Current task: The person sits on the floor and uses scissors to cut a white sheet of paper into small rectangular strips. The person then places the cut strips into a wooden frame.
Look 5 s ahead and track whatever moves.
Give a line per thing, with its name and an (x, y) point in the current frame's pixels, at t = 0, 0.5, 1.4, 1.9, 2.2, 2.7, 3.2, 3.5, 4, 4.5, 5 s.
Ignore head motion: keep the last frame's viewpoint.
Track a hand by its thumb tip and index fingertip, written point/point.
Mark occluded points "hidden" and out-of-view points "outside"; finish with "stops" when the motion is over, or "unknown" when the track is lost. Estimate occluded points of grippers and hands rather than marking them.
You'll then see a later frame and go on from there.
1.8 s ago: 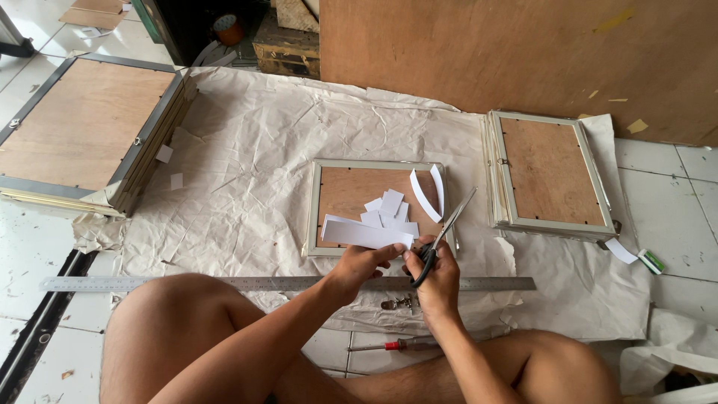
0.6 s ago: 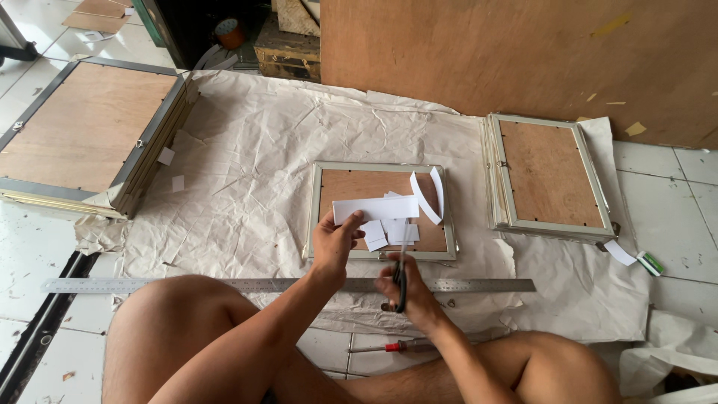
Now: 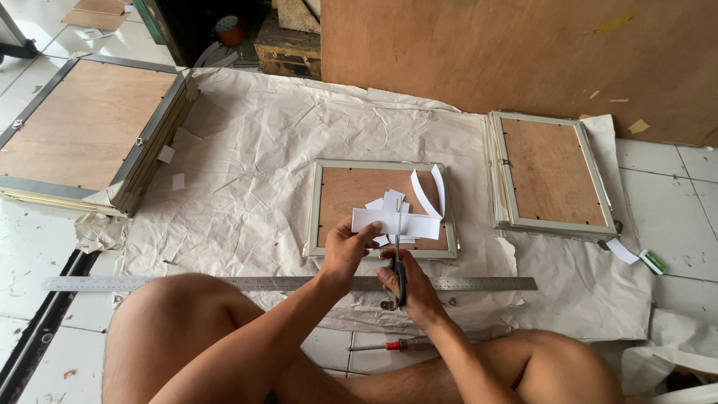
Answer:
black-handled scissors: (398, 260) (396, 259) (438, 241) (434, 242) (399, 263) (399, 260) (390, 265) (389, 266) (421, 258) (428, 220) (435, 193)
short white paper strip: (393, 223) (390, 222) (395, 266) (390, 242) (370, 220) (373, 221) (340, 279) stops
left hand: (380, 225)/(376, 226) (378, 224)/(374, 225) (402, 269)/(406, 260) (400, 252)/(392, 248) (381, 228)/(373, 225) (385, 229)/(376, 227) (375, 229)/(373, 228) (373, 239)/(369, 234) (378, 211)/(376, 213) (297, 219)/(282, 216) (364, 227)/(360, 218)
right hand: (379, 266)/(384, 256) (381, 265)/(382, 263) (409, 251)/(422, 238) (402, 255)/(416, 240) (381, 283)/(386, 259) (385, 274)/(386, 264) (389, 285)/(388, 270) (396, 286)/(390, 273) (407, 268)/(417, 252) (411, 240)/(423, 227) (437, 219)/(441, 201)

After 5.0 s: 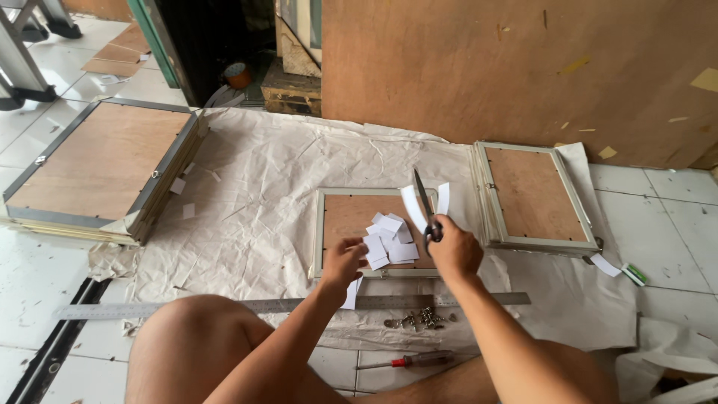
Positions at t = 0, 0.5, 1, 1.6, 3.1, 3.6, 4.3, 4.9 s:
black-handled scissors: (427, 214) (437, 273) (463, 275) (407, 276) (389, 268) (422, 251) (380, 269) (374, 268)
long folded white paper strip: (424, 209) (427, 261) (395, 258) (330, 245) (332, 233) (337, 235) (331, 225) (355, 238)
left hand: (365, 247)/(359, 240) (416, 274)/(412, 266) (391, 267)/(399, 247) (348, 247)/(350, 255) (359, 240)/(363, 251) (365, 244)/(369, 253) (339, 225)/(346, 231) (366, 242)/(370, 253)
right hand: (431, 238)/(434, 221) (410, 287)/(427, 266) (438, 266)/(460, 266) (384, 277)/(396, 266) (374, 275)/(377, 263) (398, 259)/(406, 248) (364, 280)/(364, 266) (362, 280)/(357, 271)

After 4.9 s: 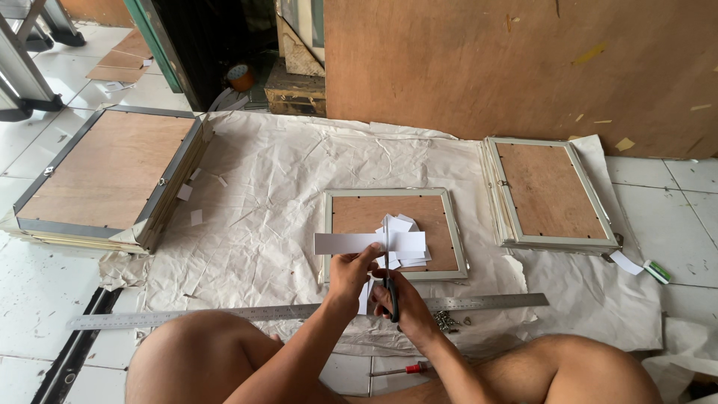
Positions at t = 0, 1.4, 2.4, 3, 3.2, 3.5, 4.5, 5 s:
black-handled scissors: (388, 273) (449, 256) (385, 280) (382, 280) (391, 280) (416, 229) (413, 253) (428, 250)
pile of small white paper pieces: (403, 247) (403, 247) (403, 247) (403, 247) (403, 247) (394, 244) (401, 293) (409, 307)
left hand: (379, 246)/(384, 256) (374, 246)/(370, 245) (371, 245)/(371, 247) (369, 244)/(367, 247) (370, 243)/(367, 244) (365, 264)/(353, 251) (384, 299)/(394, 280) (384, 293)/(385, 293)
right hand: (376, 285)/(371, 275) (417, 263)/(428, 252) (376, 288)/(371, 277) (372, 291)/(375, 288) (381, 290)/(384, 271) (400, 239)/(425, 227) (399, 282)/(408, 254) (416, 268)/(420, 243)

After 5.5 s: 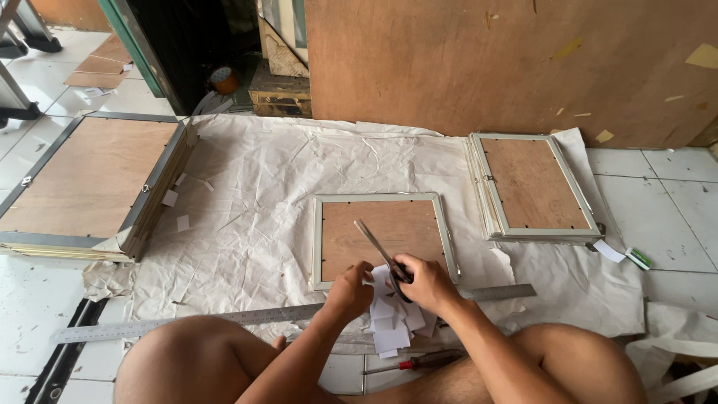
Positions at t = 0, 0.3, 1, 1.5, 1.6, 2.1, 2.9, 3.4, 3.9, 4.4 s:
black-handled scissors: (389, 260) (391, 248) (473, 256) (471, 264) (470, 246) stops
picture frame with plywood backing: (381, 240) (381, 240) (381, 240) (383, 241) (386, 240) (380, 227) (364, 230) stops
left hand: (366, 288)/(372, 271) (373, 296)/(377, 296) (377, 279)/(378, 264) (344, 263)/(320, 245) (337, 259)/(311, 248) (304, 248)/(301, 240) (302, 253)/(288, 231) (291, 264)/(299, 263) (303, 254)/(287, 262) (295, 248)/(297, 248)
right hand: (389, 280)/(388, 260) (394, 271)/(389, 241) (469, 268)/(479, 262) (469, 267)/(472, 255) (456, 257)/(461, 247) (451, 246)/(454, 237) (437, 240)/(440, 244) (437, 257)/(443, 246) (439, 255)/(442, 250) (432, 243)/(435, 244)

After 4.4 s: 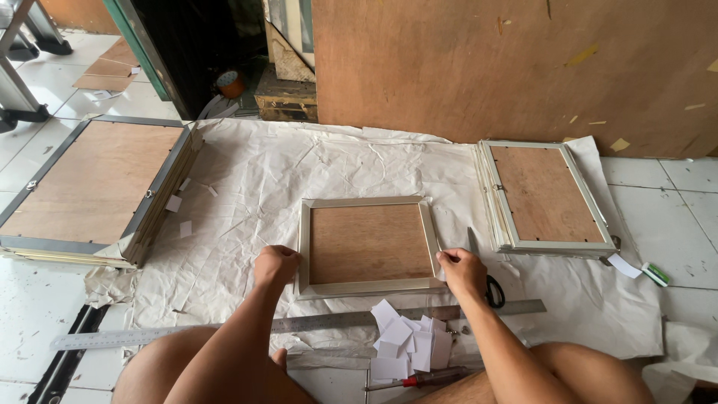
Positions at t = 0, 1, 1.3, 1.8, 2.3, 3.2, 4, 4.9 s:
clear protective film strip: (304, 232) (305, 230) (306, 228) (306, 229) (307, 231) (311, 233) (338, 238) (376, 242)
clear protective film strip: (431, 236) (427, 232) (427, 231) (424, 230) (422, 229) (419, 229) (396, 233) (385, 250)
left hand: (297, 257)/(298, 256) (304, 255)/(303, 256) (306, 255)/(305, 256) (311, 254)/(312, 255) (314, 255)/(316, 255) (317, 256)/(321, 256) (341, 259)/(342, 262) (364, 265)/(372, 254)
right hand: (437, 255)/(440, 255) (431, 257)/(433, 255) (428, 258)/(430, 257) (423, 260)/(425, 258) (421, 262)/(422, 259) (418, 263)/(418, 261) (409, 266)/(409, 264) (421, 200)/(398, 189)

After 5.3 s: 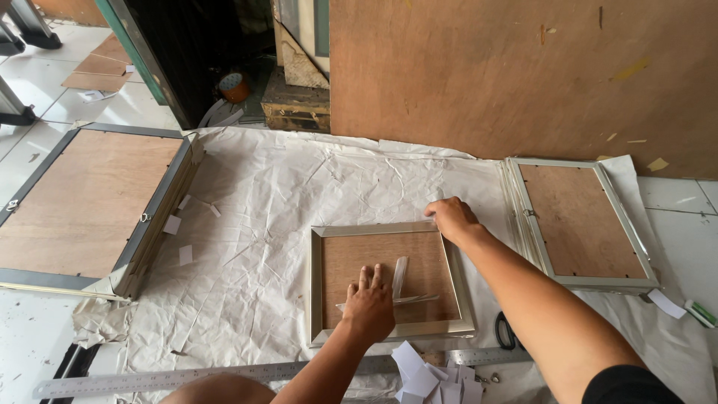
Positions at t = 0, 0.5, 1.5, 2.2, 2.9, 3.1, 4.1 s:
long clear protective film strip: (376, 228) (376, 229) (390, 239) (387, 260) (402, 232) (391, 231) (404, 230)
right hand: (442, 221)/(426, 218) (440, 220)/(429, 223) (428, 255)/(424, 259) (438, 275)/(436, 275) (342, 239)/(338, 222) (328, 238)/(323, 236) (350, 228)/(355, 233)

